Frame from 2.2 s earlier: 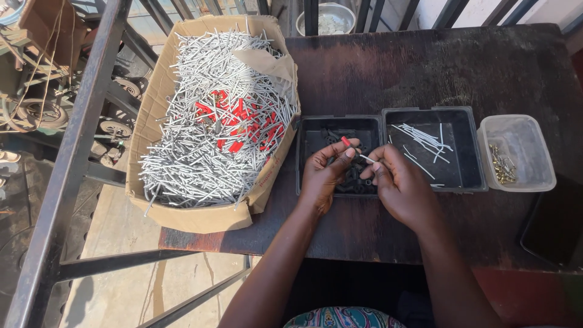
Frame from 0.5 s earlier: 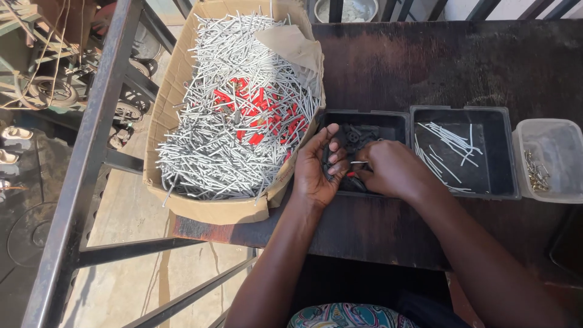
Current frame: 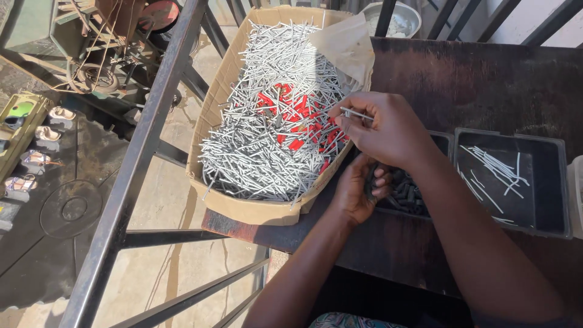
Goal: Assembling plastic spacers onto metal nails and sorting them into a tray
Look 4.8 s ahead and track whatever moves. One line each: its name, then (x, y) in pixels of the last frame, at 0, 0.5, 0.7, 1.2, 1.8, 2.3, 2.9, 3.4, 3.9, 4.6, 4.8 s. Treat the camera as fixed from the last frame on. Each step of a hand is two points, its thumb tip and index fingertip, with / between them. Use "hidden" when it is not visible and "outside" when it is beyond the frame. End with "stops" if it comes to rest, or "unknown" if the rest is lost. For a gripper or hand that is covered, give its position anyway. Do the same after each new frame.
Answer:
white nail: (356, 113) (413, 173) (432, 167) (455, 173) (432, 179) (456, 172) (432, 188) (444, 174) (439, 190) stops
red plastic spacer: hidden hidden hidden hidden hidden hidden hidden (406, 159) (415, 166) (429, 178) (427, 182)
few black plastic spacers: (372, 183) (382, 182) (386, 182) (379, 172) (387, 177) (406, 170) (406, 179) hidden hidden hidden hidden
left hand: (378, 152)/(381, 160) (364, 143)/(404, 135) (386, 158)/(401, 150) (362, 145)/(388, 147) (392, 170)/(405, 141) (404, 162)/(412, 156) (377, 144)/(419, 139) (411, 167)/(410, 156) (406, 166)/(412, 156) (426, 187)/(423, 177) (421, 191)/(421, 182)
right hand: (340, 119)/(332, 115) (393, 182)/(388, 172) (411, 168)/(406, 156) (431, 179)/(427, 158) (406, 179)/(408, 165) (450, 167)/(447, 157) (408, 191)/(410, 182) (454, 179)/(440, 171) (436, 184)/(429, 179) (442, 179)/(428, 170) (428, 185)/(425, 174)

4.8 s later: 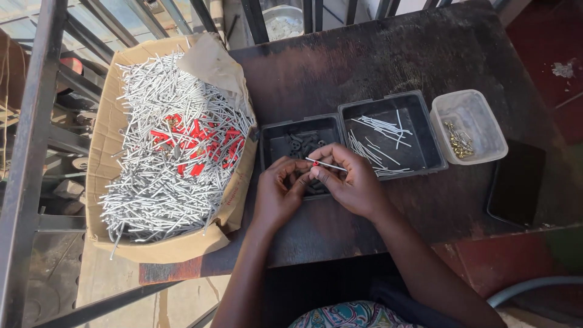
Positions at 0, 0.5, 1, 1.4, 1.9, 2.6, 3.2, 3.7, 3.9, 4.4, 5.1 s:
white nail: (326, 164) (330, 164) (373, 129) (342, 138) (356, 153) hidden hidden hidden hidden hidden hidden
red plastic spacer: (315, 164) (333, 150) (351, 135) (335, 145) (338, 160) (293, 164) hidden hidden hidden hidden hidden
left hand: (314, 173)/(312, 165) (314, 178)/(314, 171) (302, 170)/(301, 161) (284, 169)/(293, 157) (317, 159)/(324, 150) (298, 166)/(294, 140) (140, 209)/(160, 207) (154, 207)/(172, 206) (159, 207)/(174, 205) (159, 142)/(161, 136) (161, 142)/(164, 135)
right hand: (315, 167)/(309, 158) (316, 164)/(311, 158) (357, 129)/(360, 120) (343, 143)/(344, 134) (347, 158)/(348, 146) (294, 171)/(292, 168) (174, 145)/(161, 156) (175, 143)/(172, 140) (166, 148)/(160, 144) (191, 111)/(182, 99) (188, 137)/(183, 131)

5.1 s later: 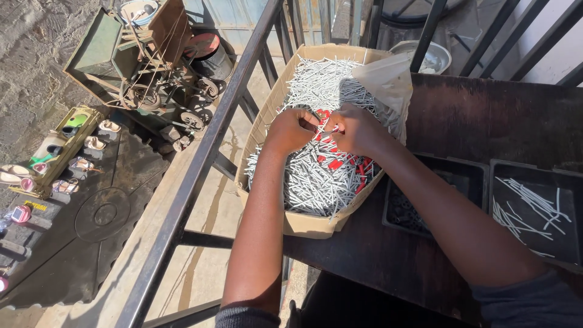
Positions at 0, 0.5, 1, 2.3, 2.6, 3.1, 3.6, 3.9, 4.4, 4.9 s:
handful of black plastic spacers: hidden hidden hidden (285, 112) (279, 108) (269, 101) (262, 99) hidden hidden hidden
handful of black plastic spacers: hidden hidden hidden (352, 115) (349, 128) (344, 120) (337, 112) (333, 106) (353, 127) hidden
left hand: (312, 132)/(317, 127) (294, 95)/(296, 93) (283, 111)/(285, 112) (285, 115)/(285, 117) (294, 141)/(299, 137) (262, 92)/(265, 85) (253, 90)/(263, 84) (262, 91)/(273, 85) (281, 118)/(280, 114) (284, 107)/(282, 107)
right hand: (334, 136)/(331, 129) (324, 109)/(320, 107) (320, 123)/(313, 119) (349, 108)/(337, 99) (339, 116)/(329, 113) (293, 100)/(288, 98) (287, 123)/(295, 113) (317, 102)/(312, 100) (341, 102)/(327, 114) (347, 120)/(341, 124)

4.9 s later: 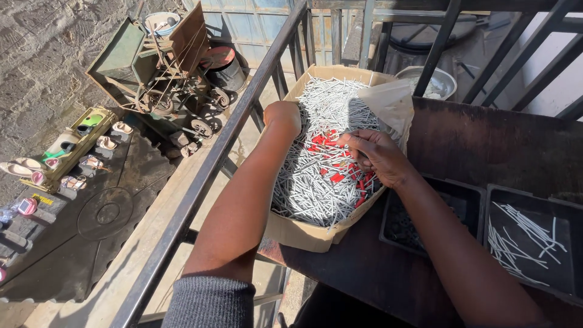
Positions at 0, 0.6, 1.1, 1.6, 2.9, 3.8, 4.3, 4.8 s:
handful of black plastic spacers: hidden hidden (309, 124) (328, 138) hidden hidden (280, 101) (285, 101)
handful of black plastic spacers: hidden hidden (365, 135) (328, 120) hidden hidden hidden hidden
left hand: (289, 122)/(288, 122) (286, 114)/(285, 118) (314, 114)/(318, 113) (329, 126)/(334, 129) (286, 128)/(286, 127) (286, 133)/(287, 129) (296, 89)/(291, 91) (293, 93)/(298, 96)
right hand: (347, 136)/(341, 140) (357, 140)/(349, 141) (372, 110)/(354, 116) (360, 85)/(327, 91) (319, 143)/(317, 135) (362, 169)/(357, 166) (304, 123)/(296, 123) (308, 133)/(308, 129)

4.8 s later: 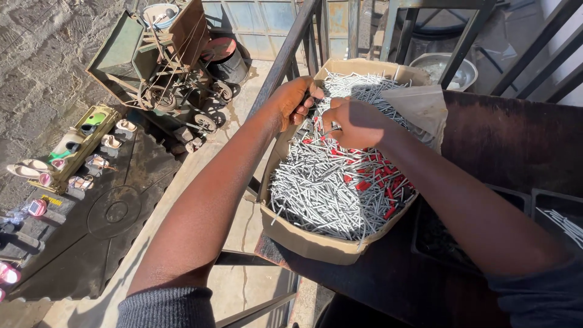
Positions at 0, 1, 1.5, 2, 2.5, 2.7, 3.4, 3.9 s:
handful of black plastic spacers: (305, 100) (318, 101) (323, 102) (306, 78) (312, 91) (313, 95) (489, 220) (459, 218)
handful of black plastic spacers: hidden hidden (375, 132) hidden hidden hidden (568, 239) (524, 238)
left hand: (315, 92)/(320, 95) (310, 125)/(305, 126) (327, 106)/(318, 109) (312, 61)/(311, 73) (314, 52)/(316, 77) (321, 61)/(320, 83) (504, 199)/(509, 204) (462, 206)/(470, 199)
right hand: (329, 135)/(330, 131) (332, 152)/(332, 144) (377, 126)/(368, 126) (307, 130)/(304, 133) (304, 129)/(314, 133) (330, 116)/(328, 123) outside/(567, 210) (537, 236)/(523, 208)

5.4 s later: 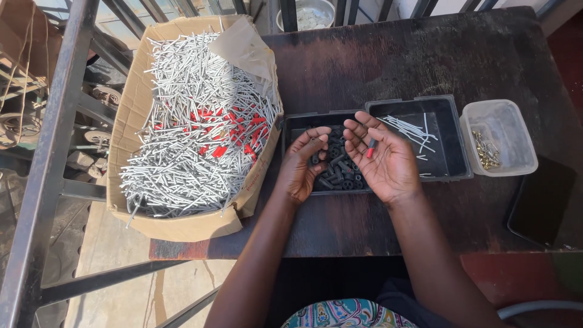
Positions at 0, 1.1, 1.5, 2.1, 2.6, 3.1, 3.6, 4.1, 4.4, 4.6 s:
handful of black plastic spacers: (372, 144) (414, 144) (404, 148) (385, 154) (383, 156) (381, 158) (375, 159) (382, 155) (381, 159) (379, 162)
white nail: hidden (389, 143) (364, 146) (353, 149) (353, 148) (350, 150) stops
left hand: (325, 139)/(328, 129) (347, 162)/(347, 153) (351, 160)/(348, 151) (345, 156)/(348, 149) (345, 155)/(348, 149) (344, 157)/(348, 152) (344, 158)/(347, 154) (347, 160)/(343, 154) stops
right hand: (372, 132)/(358, 115) (394, 147)/(393, 143) (369, 138)/(370, 135) (361, 140)/(363, 138) (363, 140)/(365, 139) (359, 140)/(360, 140) (355, 140)/(356, 139) (364, 139)/(363, 139) (360, 142)/(362, 141) (361, 144)/(363, 144)

